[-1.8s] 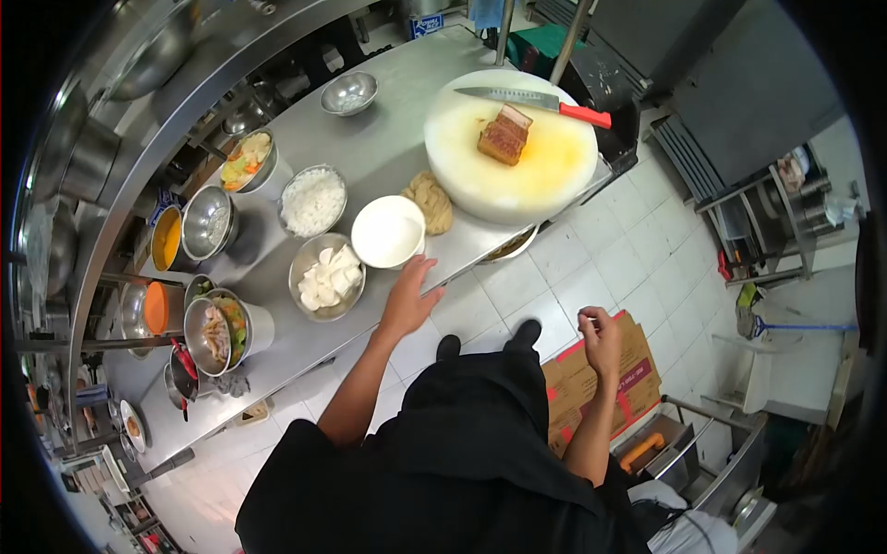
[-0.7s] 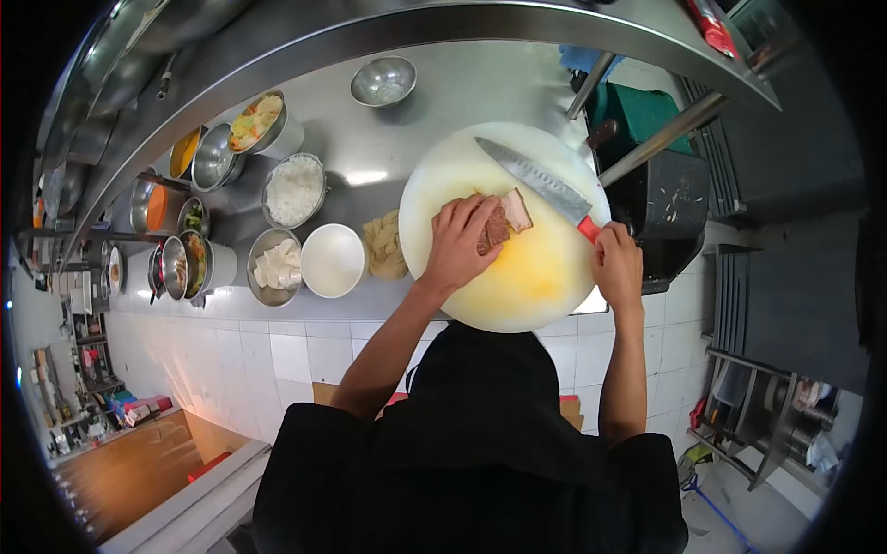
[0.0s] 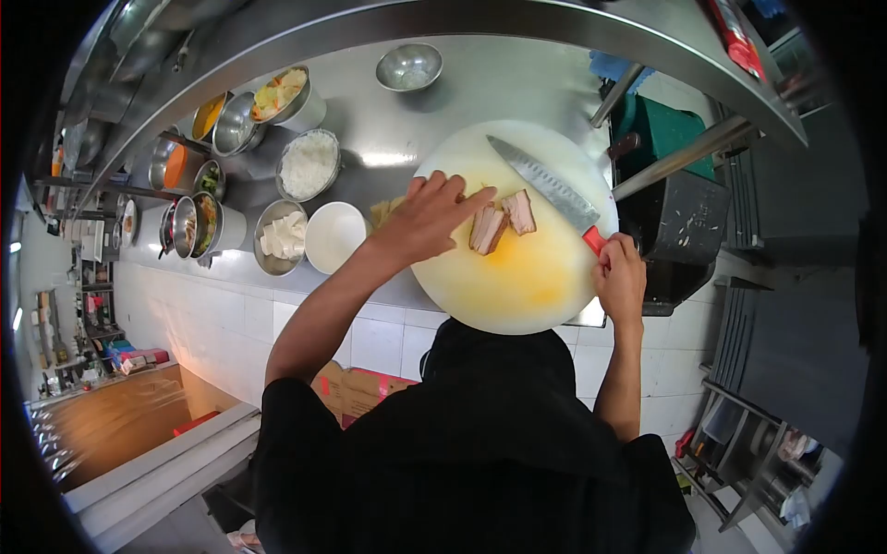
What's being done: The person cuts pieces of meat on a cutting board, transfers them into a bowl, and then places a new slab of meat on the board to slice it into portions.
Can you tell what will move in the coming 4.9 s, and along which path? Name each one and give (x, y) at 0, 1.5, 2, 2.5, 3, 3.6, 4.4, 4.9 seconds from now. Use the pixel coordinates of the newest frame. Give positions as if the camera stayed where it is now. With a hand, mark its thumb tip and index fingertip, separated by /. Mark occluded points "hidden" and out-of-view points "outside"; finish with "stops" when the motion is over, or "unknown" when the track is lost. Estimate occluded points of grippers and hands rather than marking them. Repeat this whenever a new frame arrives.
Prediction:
red-handled chef's knife: (560, 195) (585, 224) (584, 242) (613, 266) (603, 264) (559, 280) (546, 249) (554, 229)
short pork belly piece: (520, 212) (520, 212) (520, 212) (534, 240) (534, 243) (534, 244) (531, 239) (529, 235)
striped pork belly piece: (488, 230) (488, 230) (443, 221) (433, 220) stops
left hand: (446, 234)/(491, 193) (463, 214)/(451, 170) (452, 238)/(445, 194) (542, 259)/(537, 224) (533, 265)/(540, 242) (530, 260)/(534, 256) (530, 257)/(539, 251) (522, 269)/(523, 262)
right hand: (603, 264)/(608, 258) (627, 289)/(625, 257) (605, 301)/(608, 274) (633, 323)/(634, 303) (616, 321)/(618, 302) (584, 348)/(590, 337) (564, 301)/(576, 301) (566, 281)/(577, 277)

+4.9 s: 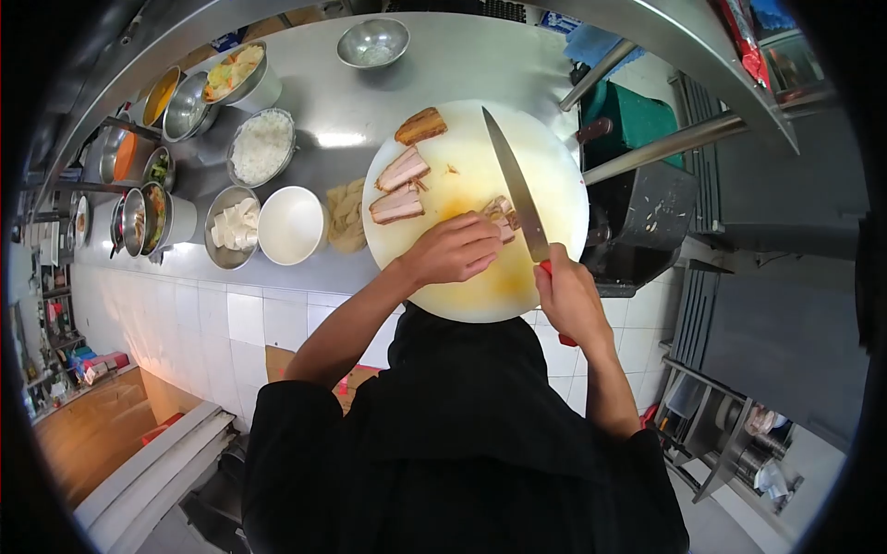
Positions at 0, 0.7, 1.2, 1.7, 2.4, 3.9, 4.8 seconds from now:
red-handled chef's knife: (527, 215) (516, 254) (512, 230) (503, 249) (491, 225) (588, 270) (580, 277)
left hand: (492, 256)/(493, 248) (490, 245)/(496, 242) (477, 257)/(483, 250) (476, 252)/(491, 244) (480, 251)/(487, 244) (518, 231)/(515, 213) (515, 235)/(516, 199)
right hand: (539, 269)/(550, 264) (542, 316)/(553, 311) (528, 280)/(538, 276) (539, 317)/(544, 309) (514, 272)/(520, 269) (621, 325)/(630, 316) (616, 331)/(624, 324)

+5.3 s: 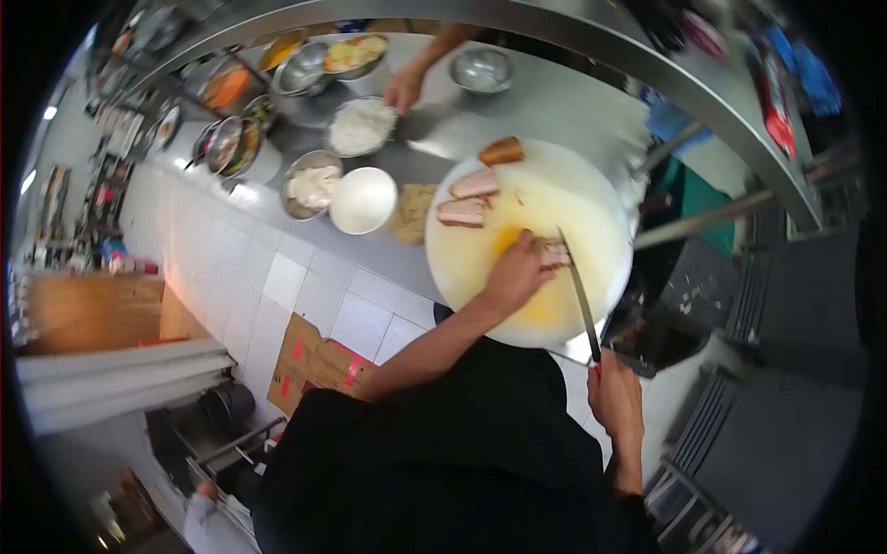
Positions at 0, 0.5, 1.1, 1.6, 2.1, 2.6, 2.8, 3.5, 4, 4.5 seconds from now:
red-handled chef's knife: (586, 316) (629, 289) (625, 280) (611, 299) (558, 314) (553, 291) (546, 271) (544, 299) (541, 286) (540, 284)
short pork belly piece: (553, 255) (581, 217) stops
striped pork belly piece: (462, 212) (462, 212) (463, 211) (533, 281) (533, 283) (538, 283) (541, 283) (540, 275) stops
left hand: (549, 276)/(539, 245) (575, 249)/(568, 214) (463, 225)/(458, 191) (527, 302)/(530, 274) (530, 292)/(542, 288) (528, 291)/(541, 287) (529, 292)/(540, 289) (519, 297)/(527, 287) (521, 292)/(532, 285) (508, 295)/(518, 288)
right hand: (593, 371)/(601, 366) (632, 334)/(639, 327) (625, 344)/(625, 315) (611, 361)/(617, 333) (567, 382)/(577, 371) (560, 354)/(565, 350) (553, 332)/(559, 330) (555, 367)/(561, 358) (544, 345)/(554, 343) (544, 347)/(557, 346)

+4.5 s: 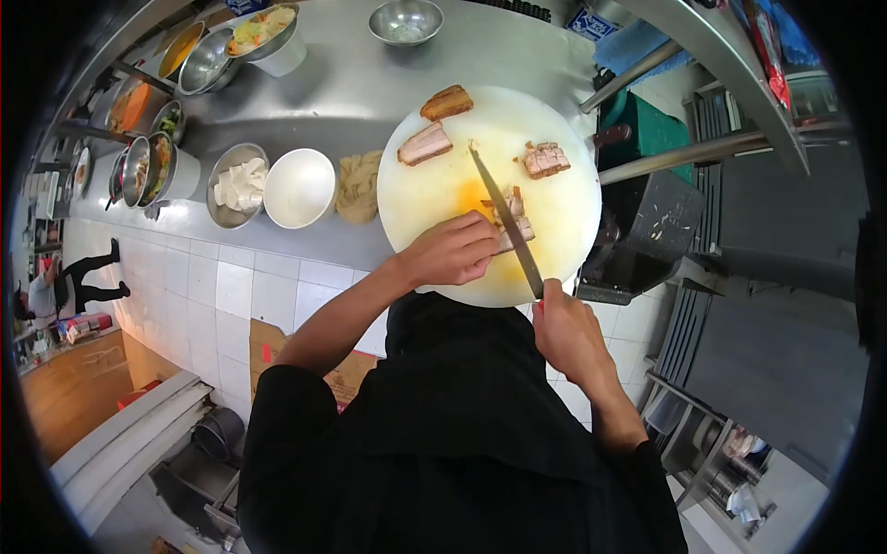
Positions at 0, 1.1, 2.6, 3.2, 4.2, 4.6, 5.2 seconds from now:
red-handled chef's knife: (518, 241) (581, 272) (599, 252) (596, 264) (580, 269) stops
striped pork belly piece: (511, 231) (508, 231) (513, 230) (531, 216) stops
left hand: (484, 257)/(495, 249) (500, 265)/(507, 218) (527, 249)/(521, 212) (547, 244)/(537, 189) (544, 230)/(534, 193) (543, 234)/(531, 196) (546, 239)/(532, 200)
right hand: (537, 306)/(550, 302) (590, 330)/(603, 324) (639, 286)/(639, 273) (623, 311)/(630, 305) (602, 324)/(607, 315) stops

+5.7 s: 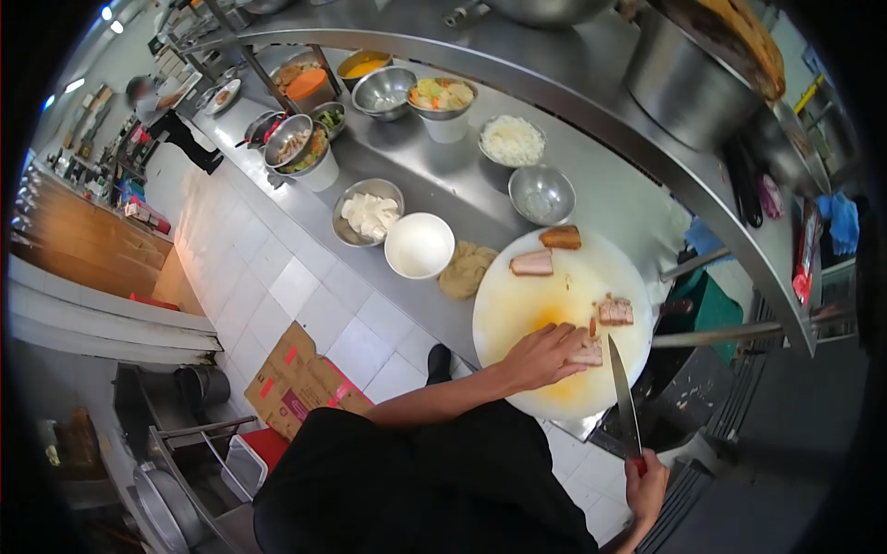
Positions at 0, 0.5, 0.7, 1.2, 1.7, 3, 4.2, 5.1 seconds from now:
red-handled chef's knife: (628, 418) (618, 380) (622, 369) (634, 348) (628, 354) (617, 324) (589, 355) (548, 374)
striped pork belly piece: (532, 263) (532, 263) (537, 264) (531, 276) (518, 326) (522, 342) (527, 335) (523, 333)
left hand: (579, 369)/(582, 335) (539, 294)/(536, 240) (539, 290)/(541, 247) (538, 294)/(537, 265) (512, 349)/(518, 314) (512, 358)/(520, 335) (497, 345)/(500, 331) (520, 350)/(542, 343)
right hand: (631, 465)/(637, 457) (613, 429)/(612, 425) (616, 418)/(615, 418) (631, 394)/(630, 382) (623, 401)/(622, 385) (611, 371)/(613, 371) (585, 413)/(597, 389) (548, 434)/(555, 424)

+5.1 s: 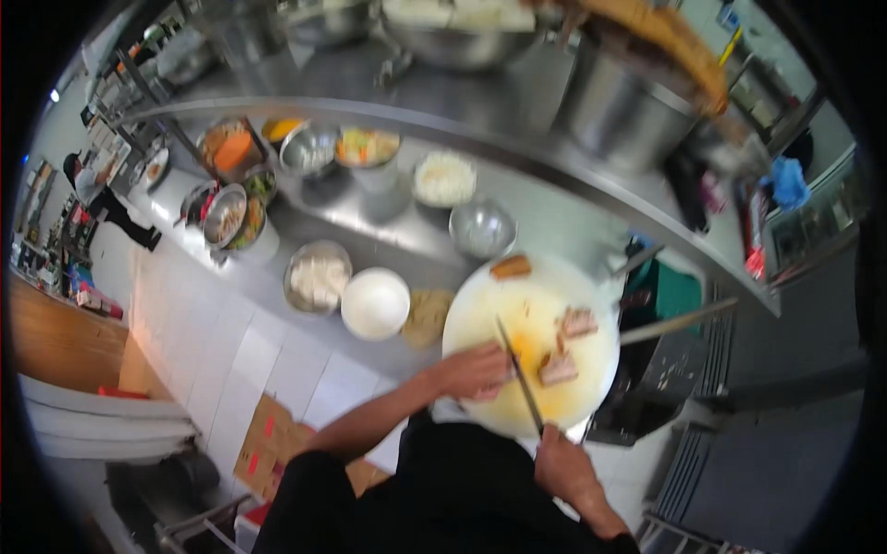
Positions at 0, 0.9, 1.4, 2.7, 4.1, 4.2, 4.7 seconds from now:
red-handled chef's knife: (529, 399) (524, 390) (522, 375) (501, 379) (603, 379) (606, 377) (611, 387)
striped pork belly piece: (496, 367) (506, 368) (505, 367) (507, 363) (523, 337) (534, 321) (532, 319)
left hand: (496, 383)/(516, 372) (497, 379)/(510, 372) (486, 387)/(494, 377) (481, 382)/(491, 376) (532, 348)/(523, 325) (544, 334)/(534, 310) (520, 275)/(520, 251)
right hand: (545, 453)/(549, 441) (541, 444)/(544, 437) (534, 426)/(539, 422) (516, 434)/(520, 425) (594, 425)/(602, 417) (597, 422)/(604, 415) (601, 436)/(604, 423)

